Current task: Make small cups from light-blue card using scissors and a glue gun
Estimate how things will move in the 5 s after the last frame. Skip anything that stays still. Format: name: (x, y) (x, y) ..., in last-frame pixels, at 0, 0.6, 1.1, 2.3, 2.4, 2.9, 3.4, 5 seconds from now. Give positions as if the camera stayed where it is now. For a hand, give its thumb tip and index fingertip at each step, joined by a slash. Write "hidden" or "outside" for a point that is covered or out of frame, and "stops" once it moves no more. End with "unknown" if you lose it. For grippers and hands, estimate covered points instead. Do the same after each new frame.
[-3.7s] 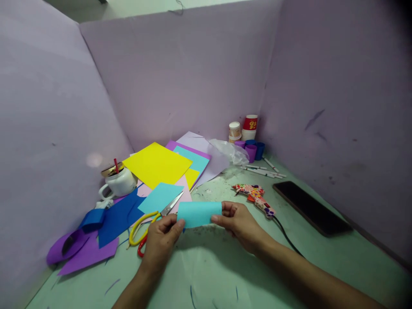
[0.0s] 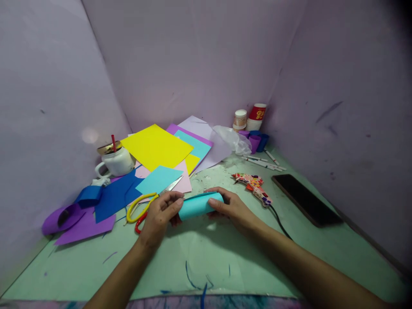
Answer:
light-blue card tube: (200, 206) (201, 195) (199, 230) (205, 188) (207, 187) (208, 192) (209, 190) (222, 180)
scissors with red and yellow handles: (154, 200) (154, 200) (154, 200) (156, 197) (157, 197) (160, 194) (163, 192) (182, 206)
left hand: (185, 200)/(184, 198) (181, 196)/(179, 195) (189, 201)/(191, 204) (162, 201)/(160, 199) (160, 206)/(161, 203) unknown
right hand: (208, 201)/(205, 195) (205, 207)/(210, 195) (207, 215)/(196, 198) (216, 187)/(216, 193) (217, 185)/(216, 191) (215, 186)/(213, 196) (217, 183)/(217, 191) (238, 170)/(234, 174)

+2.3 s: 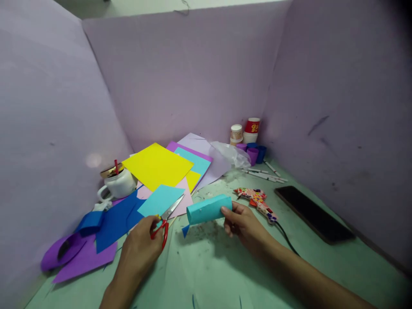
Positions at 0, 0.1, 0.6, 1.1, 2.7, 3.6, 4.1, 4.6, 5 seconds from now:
light-blue card tube: (209, 209) (212, 208) (213, 212) (214, 210) (226, 200) (222, 203) (222, 204) (221, 205) (217, 207)
scissors with red and yellow handles: (160, 221) (161, 220) (163, 220) (166, 219) (187, 231) (191, 232) (190, 232) stops
right hand: (220, 209)/(221, 214) (221, 206)/(221, 212) (219, 207)/(219, 216) (221, 203)/(222, 210) (241, 189)/(237, 193) (238, 196)/(233, 200) (237, 196)/(232, 202) (236, 196)/(230, 198) (234, 199)/(229, 205)

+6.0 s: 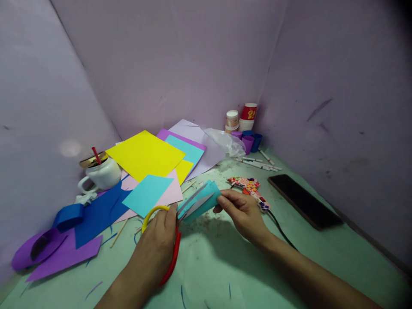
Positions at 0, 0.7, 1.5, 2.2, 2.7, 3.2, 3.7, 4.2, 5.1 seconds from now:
light-blue card tube: (200, 201) (199, 201) (197, 207) (198, 209) (198, 211) (195, 218) (195, 219) (191, 209) (193, 205)
scissors with red and yellow handles: (176, 220) (174, 222) (177, 219) (176, 223) (176, 222) (177, 221) (178, 219) (133, 196) (119, 207)
right hand: (216, 198)/(212, 205) (216, 199)/(211, 203) (212, 206)/(207, 211) (211, 206)/(207, 212) (211, 205)/(207, 211) (209, 210)/(206, 218) (207, 211)/(206, 223) (210, 206)/(207, 213) (207, 213)/(206, 211)

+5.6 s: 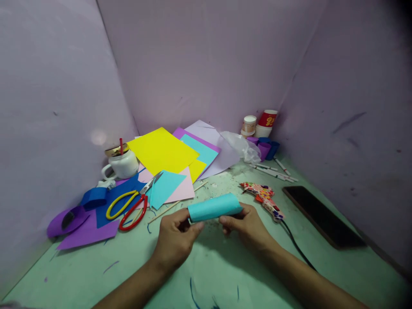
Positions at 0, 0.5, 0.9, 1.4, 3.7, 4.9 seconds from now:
light-blue card tube: (214, 208) (211, 207) (207, 207) (209, 210) (225, 188) (222, 194)
scissors with red and yellow handles: (138, 195) (138, 195) (138, 195) (138, 195) (187, 211) (188, 210)
left hand: (203, 222)/(204, 223) (197, 220)/(199, 228) (198, 221)/(199, 232) (202, 224)/(204, 231) (180, 216)/(192, 195) (180, 213)/(190, 195)
right hand: (217, 219)/(221, 219) (219, 217)/(222, 207) (220, 216)/(218, 220) (217, 217)/(218, 216) (235, 192)/(230, 189) (231, 198)/(228, 198)

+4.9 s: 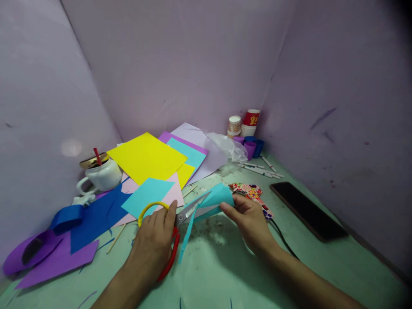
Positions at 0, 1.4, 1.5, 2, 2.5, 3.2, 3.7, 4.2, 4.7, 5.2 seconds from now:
light-blue card tube: (210, 200) (213, 196) (213, 197) (216, 193) (215, 195) (211, 198) (211, 198) (210, 198) (207, 203) (207, 203)
scissors with red and yellow handles: (174, 222) (170, 225) (167, 223) (161, 222) (163, 223) (170, 224) (170, 223) (173, 224) (175, 224) (177, 224)
left hand: (167, 225)/(177, 204) (165, 226)/(175, 208) (164, 225)/(174, 208) (156, 225)/(167, 209) (159, 227)/(171, 210) (167, 226)/(177, 212) (167, 227)/(176, 214) unknown
right hand: (219, 204)/(216, 204) (222, 201)/(220, 201) (222, 200)/(220, 200) (226, 196)/(223, 194) (226, 197)/(222, 196) (222, 201)/(219, 201) (222, 201)/(219, 199) (220, 203)/(216, 202) (217, 207)/(213, 207) (216, 207)/(213, 209)

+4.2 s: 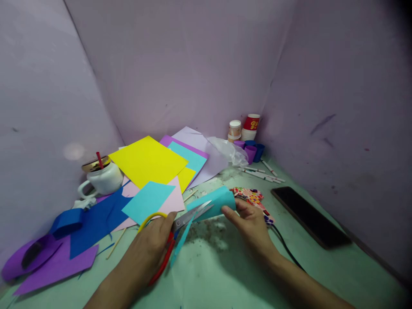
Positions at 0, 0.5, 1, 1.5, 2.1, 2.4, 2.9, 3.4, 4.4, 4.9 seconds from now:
light-blue card tube: (211, 203) (208, 208) (208, 208) (205, 212) (205, 211) (204, 212) (203, 215) (203, 216) (203, 221) (209, 221)
scissors with red and yellow handles: (173, 229) (176, 230) (177, 229) (178, 230) (178, 228) (179, 229) (182, 230) (181, 232) (167, 220) (174, 223)
right hand: (221, 208)/(217, 207) (218, 212)/(214, 212) (217, 212)/(214, 215) (216, 215)/(216, 222) (215, 214)/(214, 219) (214, 216)/(213, 221) (211, 220)/(208, 223) (212, 220)/(209, 223) (212, 219)/(218, 201) (199, 234)/(204, 211)

